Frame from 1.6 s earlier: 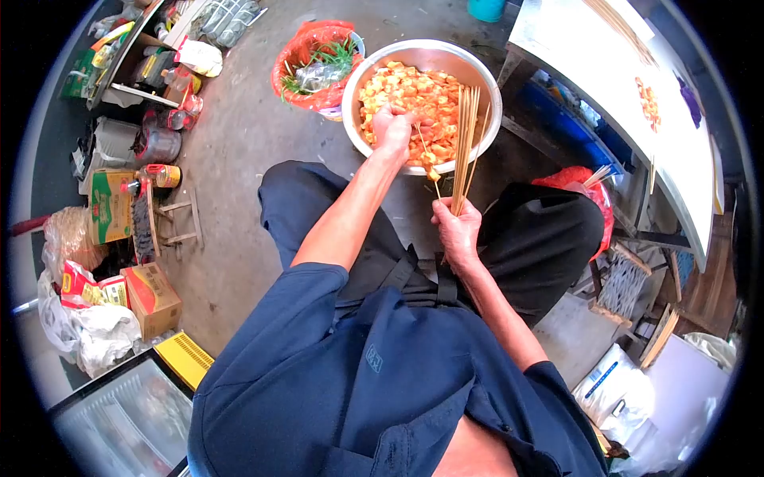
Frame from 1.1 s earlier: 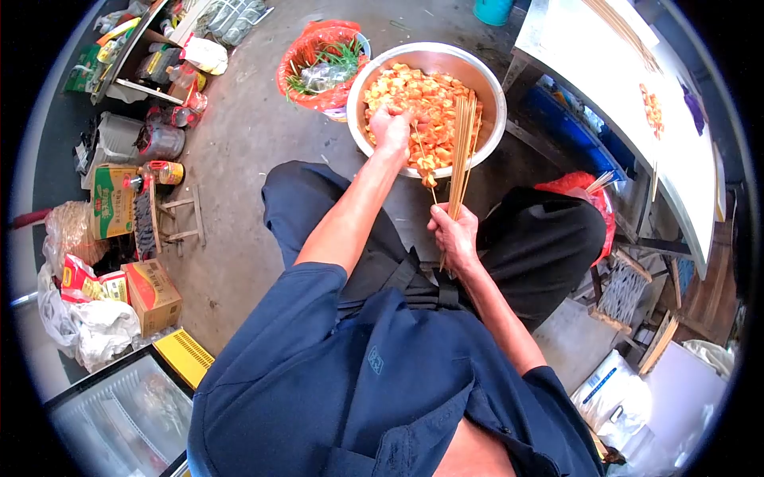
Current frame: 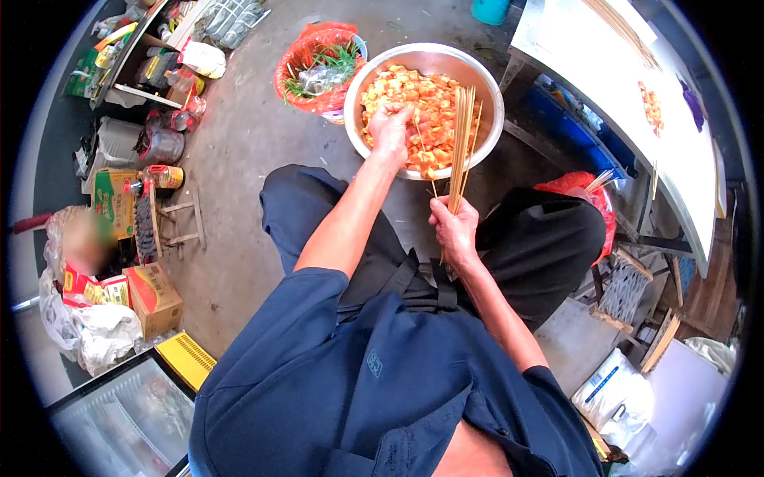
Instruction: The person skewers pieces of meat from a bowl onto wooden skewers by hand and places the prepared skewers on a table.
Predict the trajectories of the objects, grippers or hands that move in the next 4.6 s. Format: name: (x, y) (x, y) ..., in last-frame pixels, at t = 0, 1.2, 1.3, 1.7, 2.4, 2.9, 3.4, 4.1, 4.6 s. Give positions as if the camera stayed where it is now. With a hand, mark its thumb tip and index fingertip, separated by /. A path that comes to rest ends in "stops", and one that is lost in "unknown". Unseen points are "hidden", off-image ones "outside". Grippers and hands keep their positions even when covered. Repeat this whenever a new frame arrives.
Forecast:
bundle of wooden skewers: (460, 165) (469, 164) (475, 156) (487, 169) (484, 173) (481, 170) (472, 170) (470, 172) (477, 166)
wooden skewer with meat: (426, 159) (439, 151) (441, 144) (456, 150) (451, 159) (447, 158) (440, 161) (439, 163) (445, 157)
left hand: (410, 107)/(404, 103) (436, 131)/(426, 127) (428, 122)/(421, 118) (415, 124)/(416, 121) (430, 135)/(429, 125) (430, 116)/(426, 115) (426, 102)/(423, 102) (428, 107)/(420, 104) (431, 112)/(421, 112)
right hand: (435, 201)/(435, 206) (439, 188)/(441, 193) (445, 182)/(447, 187) (455, 192)/(455, 196) (452, 199)/(454, 204) (450, 200)/(451, 205) (445, 203)/(446, 207) (445, 205)/(444, 210) (450, 198)/(450, 205)

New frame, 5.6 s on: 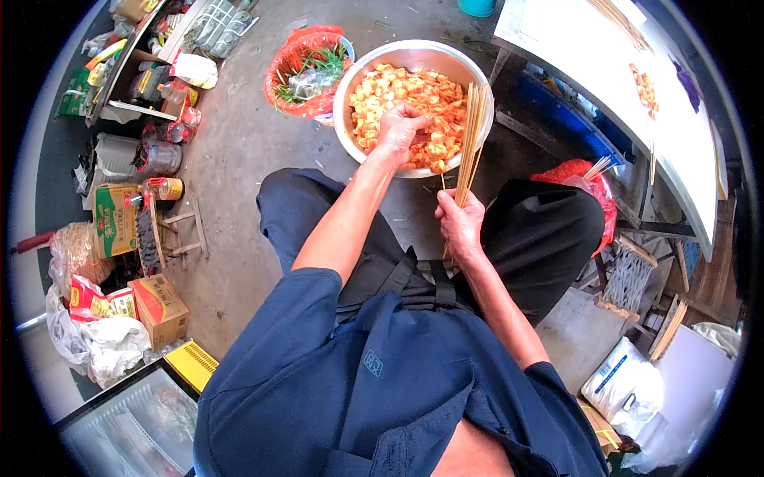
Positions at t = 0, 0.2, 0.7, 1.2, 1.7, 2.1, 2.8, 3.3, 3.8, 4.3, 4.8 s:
wooden skewer with meat: (437, 151) (444, 148) (436, 149) (427, 151) (427, 153) (431, 153) (427, 155) (428, 156) (427, 158) stops
left hand: (430, 116)/(420, 115) (422, 108)/(417, 108) (429, 113)/(424, 111) (401, 100)/(402, 100) (404, 102)/(402, 95) (405, 102)/(405, 98) (406, 103)/(408, 98) (412, 101)/(408, 98) (414, 104)/(407, 102) (412, 104)/(410, 100) (416, 105)/(413, 101)
right hand: (441, 192)/(441, 198) (446, 189)/(446, 194) (443, 190)/(442, 195) (439, 199)/(439, 204) (438, 198)/(438, 202) (440, 198)/(440, 203) (437, 199)/(437, 204) (439, 199)/(439, 204) (438, 202)/(438, 206) (436, 202)/(436, 207) (433, 207)/(434, 212)

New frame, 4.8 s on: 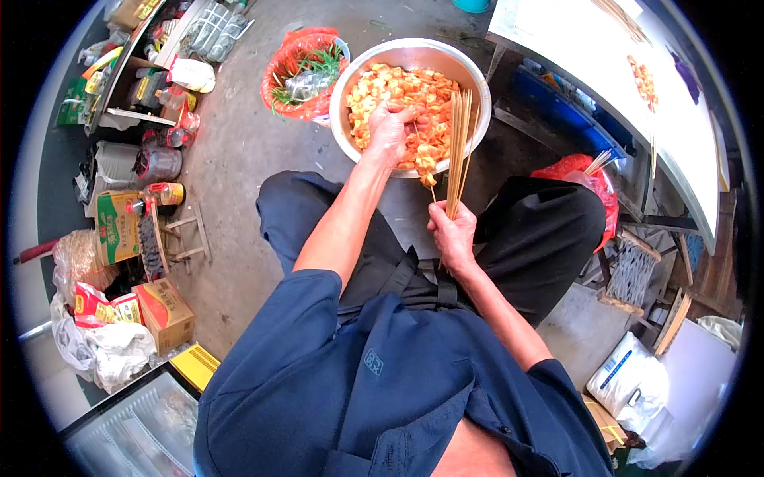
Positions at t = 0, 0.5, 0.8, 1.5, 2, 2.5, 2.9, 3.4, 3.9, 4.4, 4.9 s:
bundle of wooden skewers: (457, 167) (458, 166) (460, 162) (467, 161) (473, 164) (453, 170) (459, 158) (464, 168) (465, 173) (461, 170) (444, 177)
wooden skewer with meat: (424, 162) (425, 161) (428, 159) (432, 149) (483, 64) (627, 80) (634, 75) stops
wooden skewer with meat: hidden hidden hidden hidden hidden hidden hidden hidden hidden (431, 148) (412, 162)
left hand: (412, 105)/(409, 100) (413, 111)/(410, 107) (426, 122)/(417, 118) (434, 126)/(427, 118) (508, 30)/(502, 24) (643, 52)/(637, 47) outside (390, 142)/(392, 137) (403, 139)/(398, 136) (399, 118)/(398, 112) (392, 117)/(401, 105)
right hand: (432, 207)/(433, 212) (434, 205)/(434, 211) (434, 199)/(434, 205) (440, 192)/(441, 197) (457, 188)/(446, 196) (454, 196)/(442, 210) (450, 197)/(445, 205) (448, 201)/(451, 202) (447, 203)/(452, 204) (446, 201)/(446, 206) (432, 210)/(433, 213)

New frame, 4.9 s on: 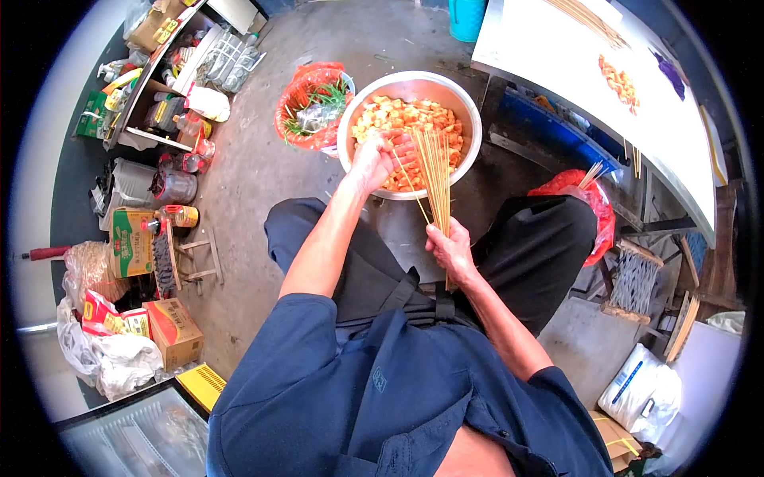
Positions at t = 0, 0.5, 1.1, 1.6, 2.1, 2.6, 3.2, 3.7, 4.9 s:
bundle of wooden skewers: (439, 197) (441, 196) (443, 196) (439, 197) (438, 198) (441, 197) (439, 200) (436, 198) (463, 177)
wooden skewer with meat: (411, 185) (411, 184) (415, 184) (410, 184) (409, 185) (410, 187) (409, 188) (407, 186) (437, 162)
left hand: (391, 145)/(400, 133) (385, 146)/(390, 129) (393, 143)/(394, 130) (385, 140)/(386, 130) (383, 135)/(385, 125) (383, 138)/(384, 134) (388, 143)/(393, 141) (388, 137)/(388, 134) (404, 154)/(402, 150)
right hand: (429, 227)/(431, 231) (430, 227)/(433, 231) (432, 227)/(434, 231) (429, 228)/(432, 233) (429, 229)/(431, 233) (430, 229)/(433, 232) (428, 233)/(431, 236) (424, 230)/(427, 233) (442, 200)/(443, 205)

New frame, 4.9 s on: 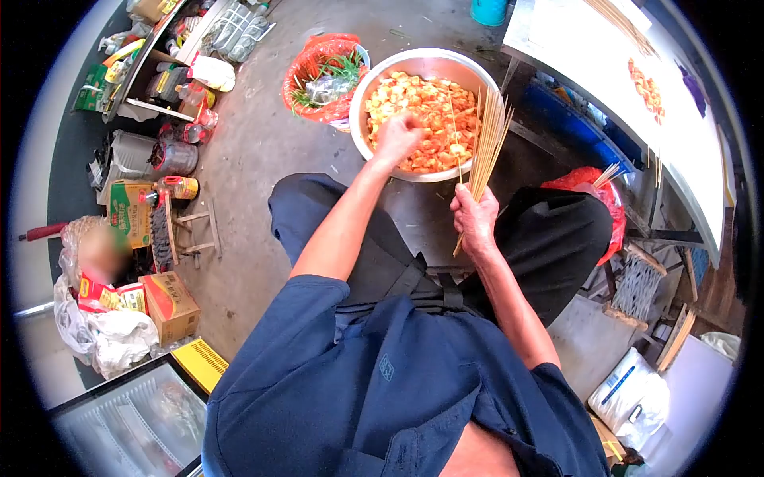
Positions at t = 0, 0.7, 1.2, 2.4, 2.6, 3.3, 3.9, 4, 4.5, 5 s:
bundle of wooden skewers: (483, 163) (464, 177) (459, 178) (457, 183) (458, 186) (471, 173) (479, 160) (480, 168) (474, 173) (475, 173)
wooden skewer with meat: (457, 145) (436, 164) (429, 166) (428, 173) (430, 177) (443, 163) (454, 143) (455, 151) (446, 159) (446, 159)
left hand: (421, 133)/(419, 129) (411, 136)/(403, 129) (411, 114)/(413, 105) (411, 112)/(412, 106) (422, 122)/(425, 120) (447, 143)/(436, 138) (420, 114)/(416, 112) (395, 109)/(393, 111) (409, 148)/(410, 143) (417, 122)/(418, 113)
right hand: (459, 186)/(461, 191) (445, 206)/(447, 211) (441, 209)/(444, 214) (439, 215)/(441, 219) (439, 219)/(441, 223) (447, 199)/(450, 204) (456, 184)/(458, 189) (457, 191)/(459, 196) (451, 198)/(453, 203) (451, 200)/(454, 205)

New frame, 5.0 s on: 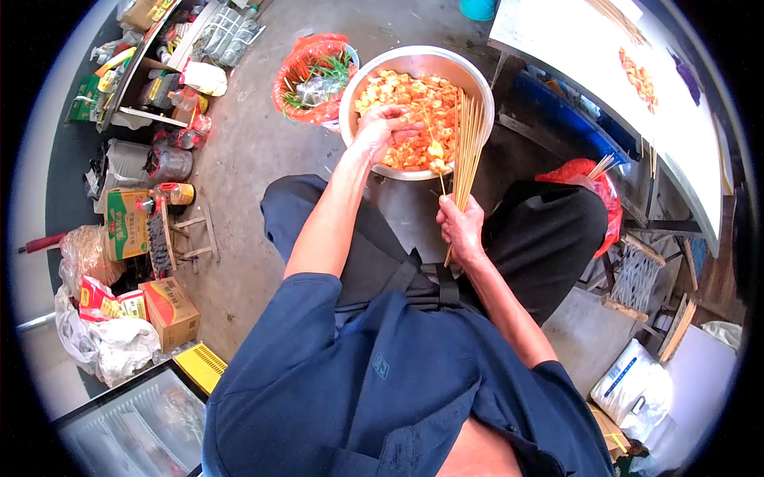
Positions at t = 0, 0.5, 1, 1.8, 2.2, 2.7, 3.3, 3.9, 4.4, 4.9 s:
bundle of wooden skewers: (466, 169) (448, 172) (450, 176) (450, 177) (452, 178) (457, 173) (480, 169) (476, 171) stops
wooden skewer with meat: (436, 156) (417, 163) (419, 162) (419, 166) (424, 169) (430, 161) (453, 149) (448, 153) stops
left hand: (406, 120)/(407, 111) (398, 108)/(410, 100) (400, 114)/(397, 100) (399, 112)/(406, 110) (413, 125)/(421, 124) (427, 134)/(421, 130) (416, 140)/(413, 135) (395, 124)/(399, 121) (406, 127)/(406, 122) (406, 122)/(411, 117)
right hand: (443, 197)/(445, 202) (431, 206)/(433, 210) (433, 206)/(436, 210) (432, 210)/(436, 214) (432, 211)/(436, 215) (434, 201)/(437, 206) (456, 191)/(457, 195) (452, 195)/(455, 199) stops

